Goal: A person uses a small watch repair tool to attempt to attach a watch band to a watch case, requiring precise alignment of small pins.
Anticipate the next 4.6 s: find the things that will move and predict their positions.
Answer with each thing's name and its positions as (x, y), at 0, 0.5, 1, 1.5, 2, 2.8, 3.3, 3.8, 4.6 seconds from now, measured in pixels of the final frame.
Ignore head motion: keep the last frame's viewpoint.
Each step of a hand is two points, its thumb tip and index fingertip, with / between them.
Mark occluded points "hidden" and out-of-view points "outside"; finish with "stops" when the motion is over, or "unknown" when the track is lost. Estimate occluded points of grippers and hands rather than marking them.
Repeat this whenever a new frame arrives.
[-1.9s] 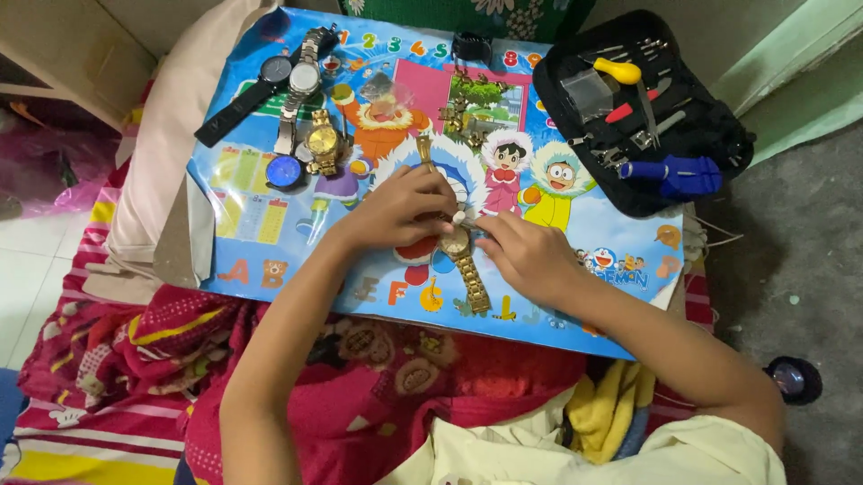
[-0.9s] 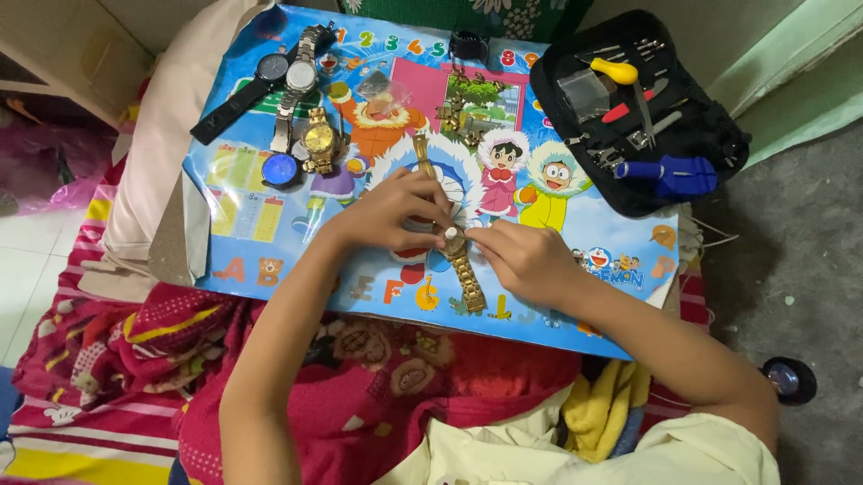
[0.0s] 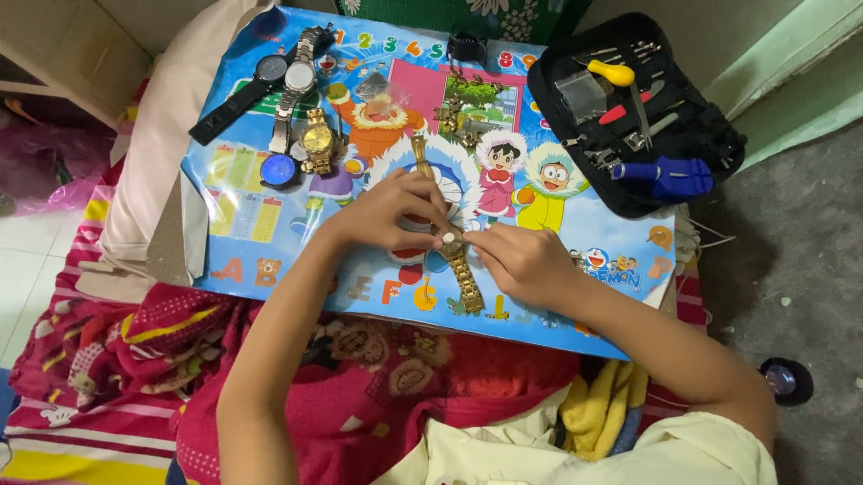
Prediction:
left hand: (445, 247)/(449, 235) (446, 246)/(448, 234) (446, 247)/(448, 236) (446, 249)/(449, 237) (448, 248)/(450, 236) (450, 249)/(453, 235) (447, 250)/(453, 235) (450, 251)/(453, 237) (444, 274)/(461, 231)

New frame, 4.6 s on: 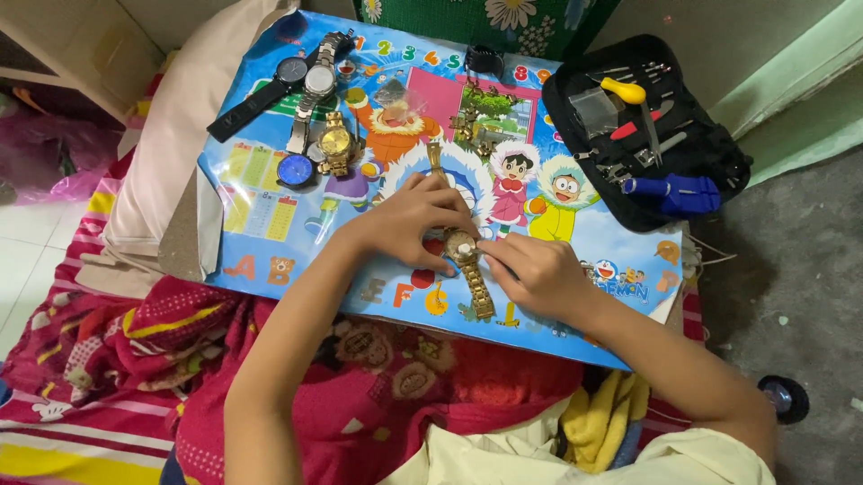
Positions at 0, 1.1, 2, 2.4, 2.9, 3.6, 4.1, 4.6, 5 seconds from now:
left hand: (456, 279)/(474, 238) (463, 274)/(470, 234) (459, 270)/(471, 231) (460, 270)/(470, 232) (455, 270)/(471, 233) (445, 267)/(472, 233) stops

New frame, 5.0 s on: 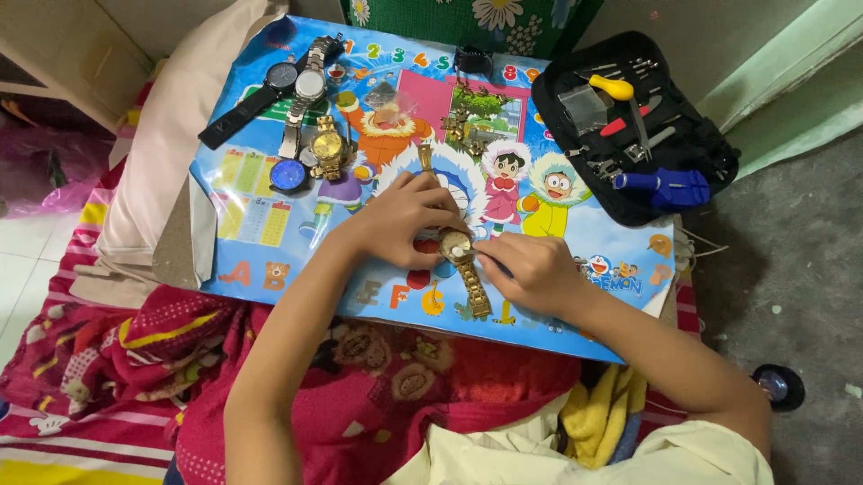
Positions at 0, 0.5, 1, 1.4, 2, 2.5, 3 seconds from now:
thin metal watch repair tool: (485, 252) (485, 250) (484, 251) (484, 247) (502, 244) stops
left hand: (441, 268)/(465, 232) (440, 267)/(465, 233) (441, 267)/(465, 233) (441, 266)/(464, 231) (442, 265)/(464, 232) (444, 265)/(464, 232) (462, 265)/(464, 232)

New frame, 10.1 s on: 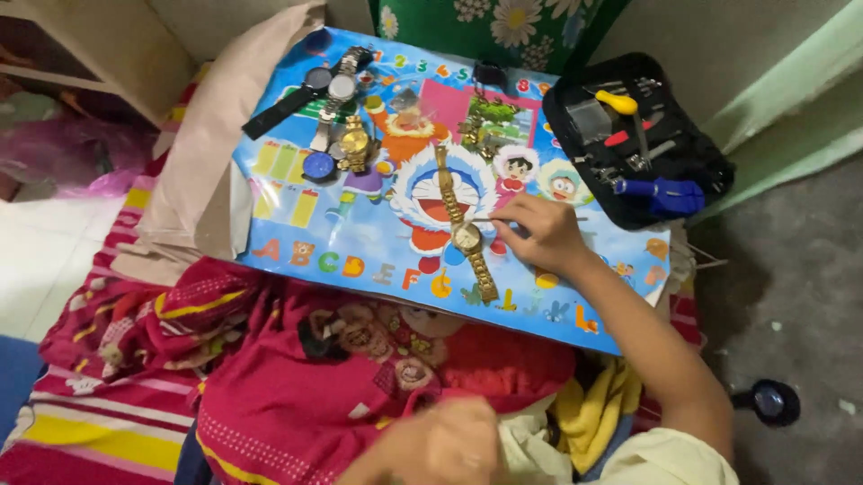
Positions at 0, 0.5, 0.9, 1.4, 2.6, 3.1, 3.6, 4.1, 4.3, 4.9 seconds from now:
left hand: outside/(476, 465) (445, 259)/(472, 199) (457, 256)/(469, 210) (460, 254)/(466, 217) (454, 248)/(467, 214) stops

